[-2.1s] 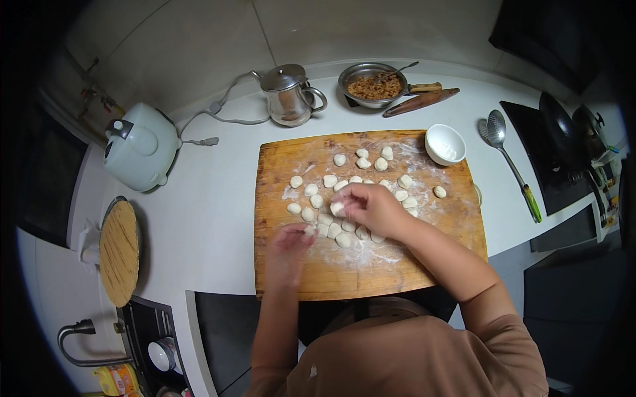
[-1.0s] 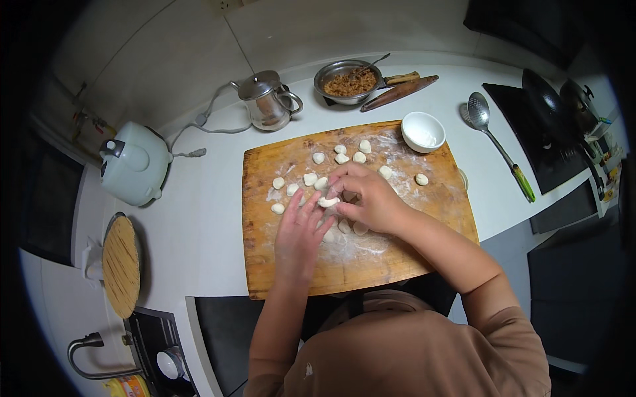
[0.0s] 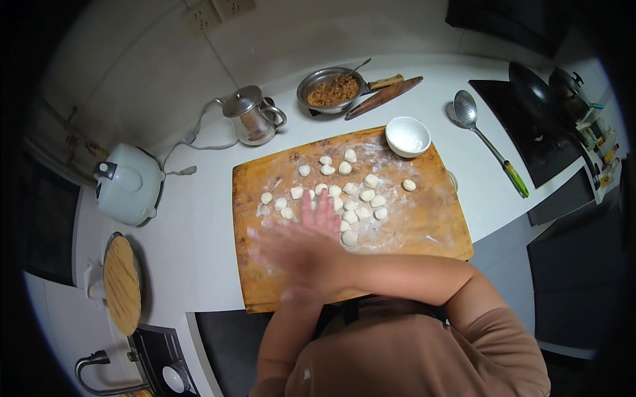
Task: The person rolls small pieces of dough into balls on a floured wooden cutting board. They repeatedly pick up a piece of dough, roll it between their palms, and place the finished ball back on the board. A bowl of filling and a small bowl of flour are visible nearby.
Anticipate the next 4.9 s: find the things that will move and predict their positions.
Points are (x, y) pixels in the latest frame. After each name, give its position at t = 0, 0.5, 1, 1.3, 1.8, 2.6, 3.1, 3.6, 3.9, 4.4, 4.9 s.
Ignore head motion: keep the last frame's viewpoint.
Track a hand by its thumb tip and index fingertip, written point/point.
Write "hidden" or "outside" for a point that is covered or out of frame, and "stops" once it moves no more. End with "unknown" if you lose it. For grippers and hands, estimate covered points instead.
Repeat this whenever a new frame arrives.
left hand: (282, 217)/(304, 191) (283, 223)/(305, 194) (294, 212)/(311, 198) (256, 209)/(248, 194) (330, 249)/(322, 208) (311, 226)/(310, 211) (307, 231)/(321, 196) (287, 206)/(310, 180) (289, 203)/(313, 179) (318, 234)/(315, 215) (326, 236)/(318, 201)
right hand: (290, 272)/(255, 234) (287, 276)/(262, 230) (341, 200)/(339, 159) (363, 227)/(361, 189) (345, 201)/(336, 166) (355, 210)/(343, 184) (301, 224)/(288, 182) (303, 269)/(277, 232) (314, 254)/(290, 206) (378, 191)/(373, 156) (340, 208)/(329, 179)

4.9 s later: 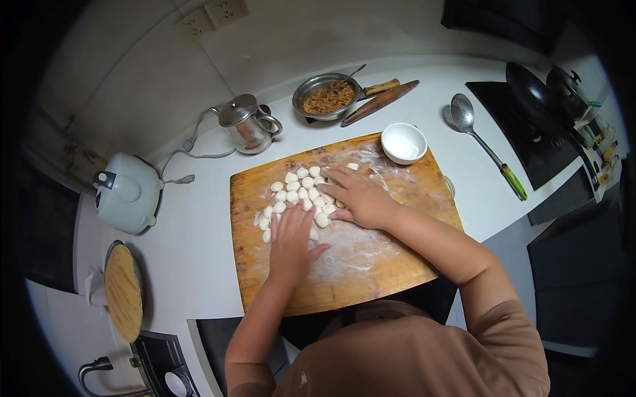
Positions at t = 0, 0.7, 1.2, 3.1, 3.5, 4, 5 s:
small white dough piece: hidden (328, 242) (340, 267) (296, 265) (299, 263) hidden hidden
left hand: (322, 246)/(313, 212) (323, 250)/(320, 234) (342, 265)/(347, 256) (300, 270)/(300, 257) (277, 253)/(272, 233) (321, 264)/(323, 237) (317, 220)/(310, 185)
right hand: (335, 218)/(323, 190) (339, 251)/(332, 237) (356, 270)/(348, 263) (362, 254)/(355, 247) (382, 232)/(378, 227) (386, 230)/(377, 225) (391, 227)/(384, 222)

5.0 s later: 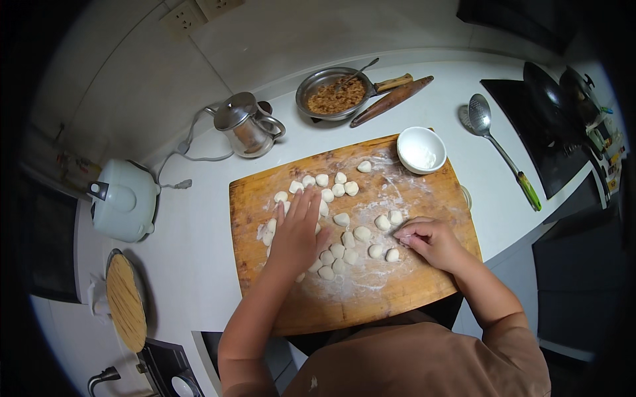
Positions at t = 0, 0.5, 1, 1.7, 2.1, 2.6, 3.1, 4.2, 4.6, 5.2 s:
small white dough piece: (327, 196) (327, 196) (327, 196) (327, 196) (326, 195) (338, 201) (308, 224) (347, 261) hidden hidden
left hand: (325, 231)/(318, 194) (323, 220)/(317, 199) (321, 227)/(318, 209) (320, 228)/(327, 213) (330, 200)/(327, 184) (333, 208)/(332, 191) (305, 209)/(310, 203) (326, 249)/(347, 231) (348, 255)/(356, 232) (322, 233)/(346, 200)
right hand: (405, 242)/(398, 236) (407, 246)/(401, 242) (411, 248)/(405, 243) (399, 233)/(392, 228) (402, 223)/(395, 215) (400, 226)/(395, 217) (400, 220)/(397, 214) (355, 265)/(354, 257) (346, 265)/(333, 242) (322, 316)/(306, 254)

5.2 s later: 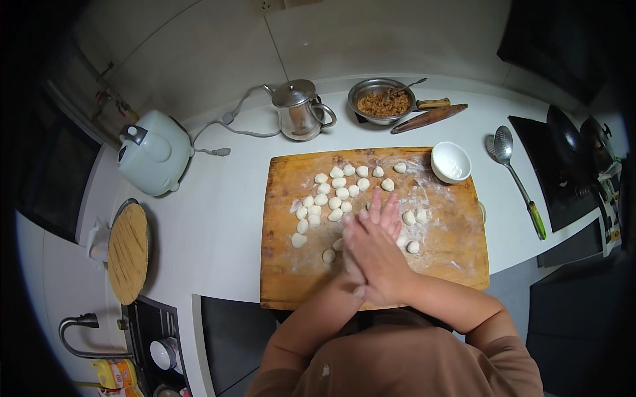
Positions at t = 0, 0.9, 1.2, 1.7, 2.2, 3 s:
tapered wooden rolling pin: (429, 118) (429, 118) (429, 118) (422, 121) (433, 124) (443, 205)
small white dough piece: hidden hidden (363, 226) (335, 210) (339, 227) hidden
left hand: (355, 213)/(375, 193) (366, 207)/(385, 191) (361, 214)/(363, 203) (326, 208)/(336, 193) (340, 228)/(346, 219) (340, 244)/(339, 218)
right hand: (342, 289)/(339, 227) (334, 257)/(331, 197) (402, 149)/(401, 129) (442, 116)/(430, 107) (447, 115)/(443, 110) (453, 224)/(457, 196)

